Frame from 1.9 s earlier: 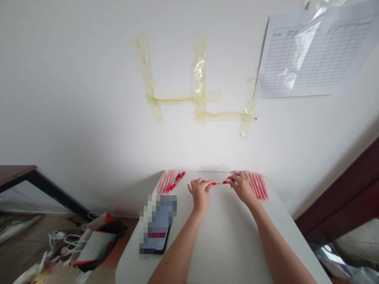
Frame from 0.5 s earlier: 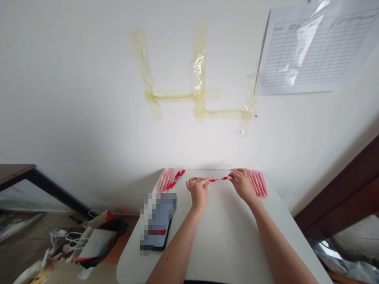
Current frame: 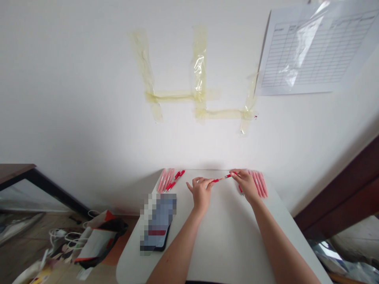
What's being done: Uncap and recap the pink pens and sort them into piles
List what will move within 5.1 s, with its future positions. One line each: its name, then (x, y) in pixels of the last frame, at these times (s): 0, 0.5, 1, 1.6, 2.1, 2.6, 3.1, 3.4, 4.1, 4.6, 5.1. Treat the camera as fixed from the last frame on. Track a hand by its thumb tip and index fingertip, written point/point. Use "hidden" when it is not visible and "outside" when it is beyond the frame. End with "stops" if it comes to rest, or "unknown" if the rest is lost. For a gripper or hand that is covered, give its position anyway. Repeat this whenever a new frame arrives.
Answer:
pink pen with red grip: (223, 178) (242, 182) (244, 183) (244, 183) (242, 178) (258, 173) (246, 176) stops
pink pen with red grip: (176, 180) (176, 180) (176, 180) (176, 180) (176, 180) (176, 180) (176, 180) (176, 180) (177, 179) (181, 179) (185, 181)
left hand: (214, 184)/(215, 181) (215, 191)/(215, 185) (215, 191)/(215, 185) (215, 191)/(215, 185) (215, 191)/(215, 185) (215, 191)/(215, 185) (215, 191)/(215, 185) (212, 189)/(213, 184) (193, 181)/(186, 176) (192, 180)/(189, 177) (187, 183)/(189, 177)
right hand: (231, 174)/(230, 173) (251, 167)/(248, 171) (254, 170)/(252, 176) (254, 169)/(251, 175) (245, 172)/(245, 167) (255, 170)/(257, 169) (246, 176)/(244, 174) (246, 177)/(244, 174) (245, 176)/(243, 172) (243, 175)/(242, 172) (242, 174)/(240, 173)

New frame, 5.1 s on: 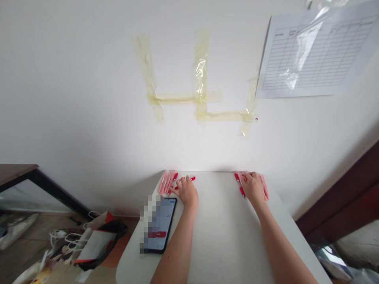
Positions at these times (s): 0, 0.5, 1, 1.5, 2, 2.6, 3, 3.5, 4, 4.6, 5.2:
pink pen with red grip: (186, 182) (193, 182) (213, 186) (218, 184) (219, 182) (220, 184) (220, 184) (221, 182) stops
left hand: (188, 184)/(190, 179) (193, 183)/(196, 182) (214, 189)/(215, 185) (212, 188)/(212, 184) (212, 186)/(212, 184) (211, 185)/(213, 185) (210, 184)/(212, 186) (212, 185)/(212, 181) stops
right hand: (243, 176)/(242, 175) (233, 182)/(228, 177) (225, 187)/(220, 181) (229, 182)/(226, 181) (229, 181)/(227, 178) (229, 183)/(227, 181) (229, 182)/(226, 181) (231, 181)/(228, 179) stops

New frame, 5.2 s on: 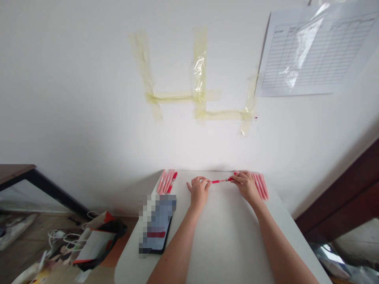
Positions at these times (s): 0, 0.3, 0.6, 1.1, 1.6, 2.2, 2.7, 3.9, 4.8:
small metal pen spring: hidden hidden hidden hidden (210, 187) (208, 187) (208, 186) (230, 195) (230, 195)
left hand: (210, 184)/(210, 182) (209, 184)/(210, 183) (208, 184)/(209, 183) (207, 185)/(207, 183) (206, 188)/(207, 185) (208, 188)/(208, 189) (207, 189)/(204, 185) (206, 190)/(209, 190) (207, 189)/(212, 185)

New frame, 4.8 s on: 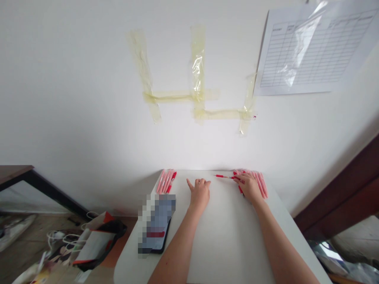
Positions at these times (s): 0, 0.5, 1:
pink pen with red grip: (227, 177) (257, 166) (260, 166)
left hand: (206, 189)/(211, 184) (223, 193)/(228, 189) (253, 210)/(256, 206)
right hand: (235, 179)/(233, 177) (263, 172)/(263, 170) (265, 173)/(264, 172)

